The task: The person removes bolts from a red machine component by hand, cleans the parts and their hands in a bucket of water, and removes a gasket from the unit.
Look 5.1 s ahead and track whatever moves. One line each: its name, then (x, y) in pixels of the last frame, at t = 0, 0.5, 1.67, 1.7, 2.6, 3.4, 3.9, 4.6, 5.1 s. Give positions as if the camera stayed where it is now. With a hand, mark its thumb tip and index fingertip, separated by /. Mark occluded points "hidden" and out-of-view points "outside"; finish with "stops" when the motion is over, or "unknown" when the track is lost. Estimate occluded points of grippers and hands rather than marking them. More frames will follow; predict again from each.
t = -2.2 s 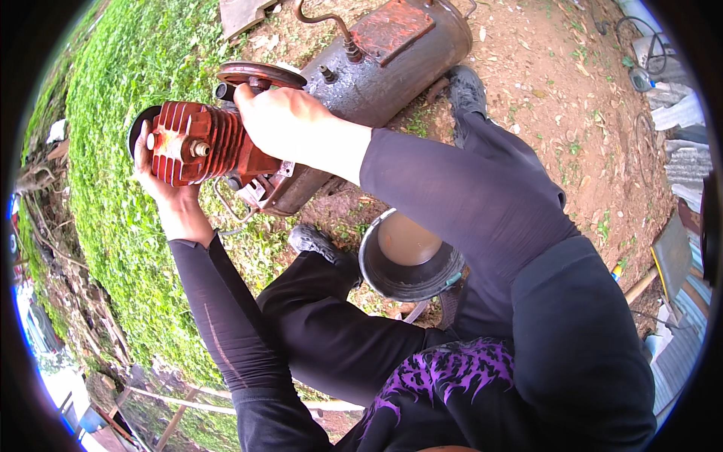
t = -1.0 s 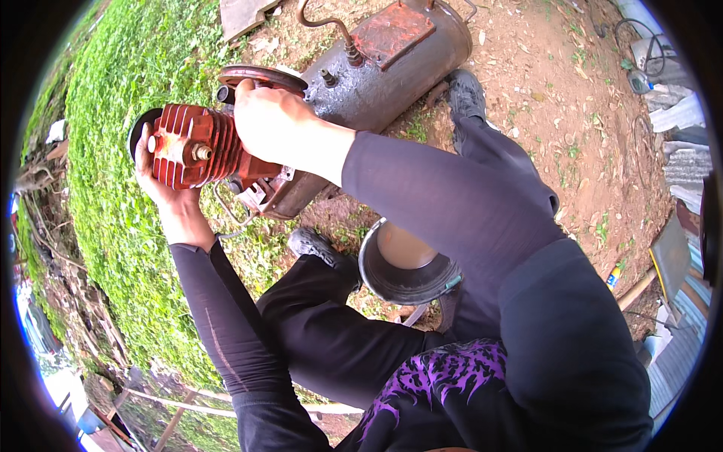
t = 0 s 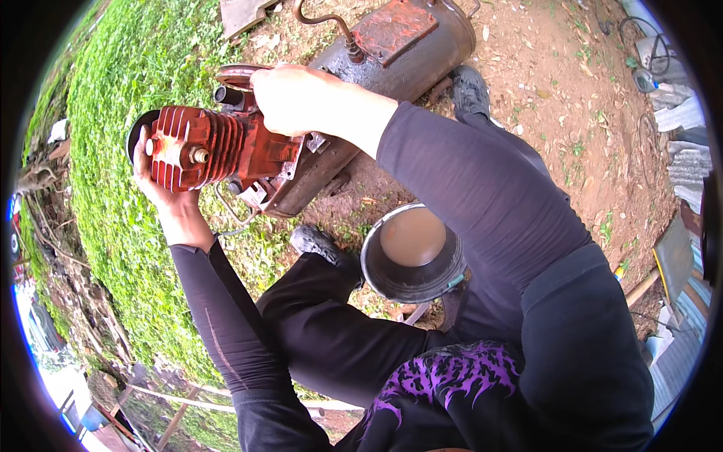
right hand: (270, 115)/(276, 106) (260, 113)/(260, 100) (248, 110)/(252, 95) (251, 110)/(255, 93) (259, 110)/(258, 83) (280, 93)/(274, 85) (268, 93)/(267, 85) (272, 91)/(270, 80) (266, 94)/(267, 84)

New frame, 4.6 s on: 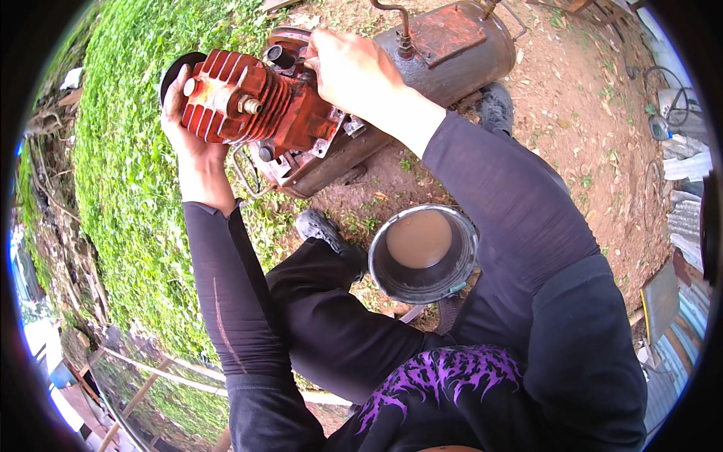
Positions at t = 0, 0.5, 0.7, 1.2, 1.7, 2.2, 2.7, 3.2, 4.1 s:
right hand: (320, 65)/(320, 55) (314, 67)/(317, 58) (306, 76)/(310, 65) (309, 72)/(307, 58) (308, 80)/(307, 62) (311, 72)/(308, 61) (311, 69)/(312, 60) (317, 66)/(312, 57) (317, 57)/(318, 51)

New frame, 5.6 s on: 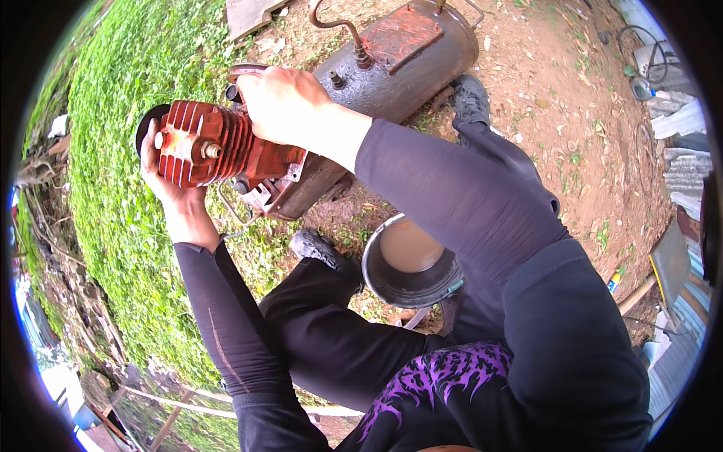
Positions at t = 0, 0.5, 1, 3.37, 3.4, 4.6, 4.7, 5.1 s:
red finned compressor pump with pulley: (228, 142) (227, 145) (227, 143) (275, 165) (278, 159) (244, 124) (242, 127) (225, 135)
left hand: (146, 136)/(159, 116) (145, 138)/(160, 119) (146, 136)/(159, 118) (155, 99)/(171, 86) (155, 99)/(171, 86) (167, 111)/(179, 95) (169, 109)/(182, 93) (173, 102)/(175, 83)
right hand: (258, 105)/(258, 90) (258, 112)/(257, 96) (262, 107)/(260, 91) (426, 245)/(427, 243) (428, 247)/(429, 244) (311, 140)/(324, 119) (315, 137)/(329, 115) (228, 165)/(237, 89)

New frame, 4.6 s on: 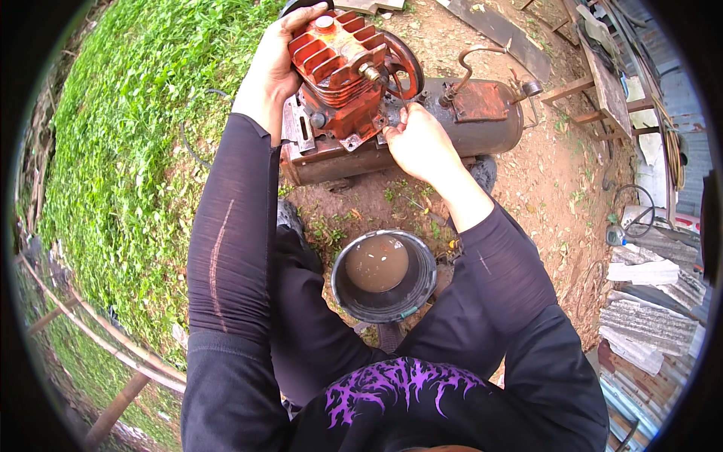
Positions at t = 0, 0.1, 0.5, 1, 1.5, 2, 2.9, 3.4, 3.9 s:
red finned compressor pump with pulley: (348, 77) (350, 78) (342, 72) (355, 74) (387, 75) (406, 74) (310, 98) (318, 90) (342, 92)
left hand: (305, 11)/(320, 10) (314, 12)/(328, 10) (330, 10)/outside (311, 3)/(334, 2) (329, 22)/(357, 19) (360, 12)/(395, 5) (383, 44)/(326, 24) (351, 74)/(322, 47) (338, 74)/(337, 63)
right hand: (389, 129)/(405, 121) (392, 129)/(408, 121) (333, 94)/(398, 52) (352, 77)/(401, 69) (428, 50)/(427, 54) (461, 49)/(447, 39) outside/(330, 3) (340, 11)/(322, 19) (360, 10)/(356, 5)

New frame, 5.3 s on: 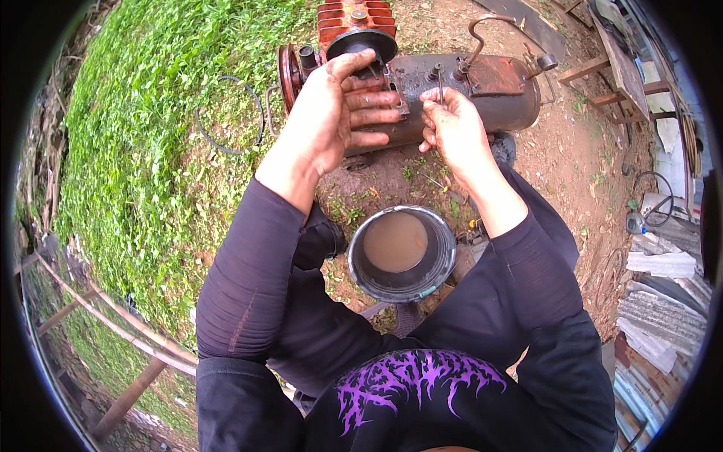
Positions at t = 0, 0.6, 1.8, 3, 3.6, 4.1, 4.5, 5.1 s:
red finned compressor pump with pulley: (345, 54) (340, 86) (345, 87) (341, 92) (343, 90) (343, 90) (341, 90) (348, 99)
small thin metal tool: (441, 88) (422, 107) (384, 116) (379, 123) (374, 125) (390, 119) hidden hidden
left hand: (365, 54)/(383, 82) (296, 87)/(291, 93) (359, 23)/(359, 6) (361, 25)/(360, 8) (356, 28)/(358, 6) (359, 26)/(360, 6) (355, 27)/(360, 7) (361, 22)/(365, 5)
right hand: (426, 101)/(421, 101) (432, 115)/(423, 115) (386, 126)/(385, 129) (386, 128)/(383, 137) (380, 133)/(378, 144) (393, 129)/(389, 140) (377, 143)/(370, 149) (407, 245)/(406, 249)

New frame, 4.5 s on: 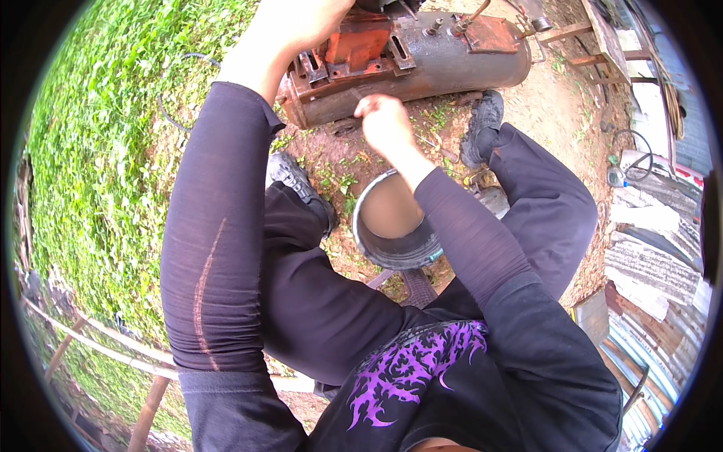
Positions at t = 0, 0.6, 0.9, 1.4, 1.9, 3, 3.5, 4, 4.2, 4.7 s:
red finned compressor pump with pulley: (356, 36) (362, 47) (357, 54) (357, 39) stops
small thin metal tool: hidden hidden hidden hidden (382, 71) (379, 72) (382, 70) (406, 82) (401, 80) (391, 74)
right hand: (375, 102)/(366, 108) (403, 209)/(401, 213) (400, 210)/(401, 211) (396, 152)/(398, 159) (383, 75)/(379, 86) (380, 78)/(384, 84) (383, 73)/(388, 85) (406, 93)/(393, 92) (419, 110)/(401, 107) (389, 108)/(385, 102)

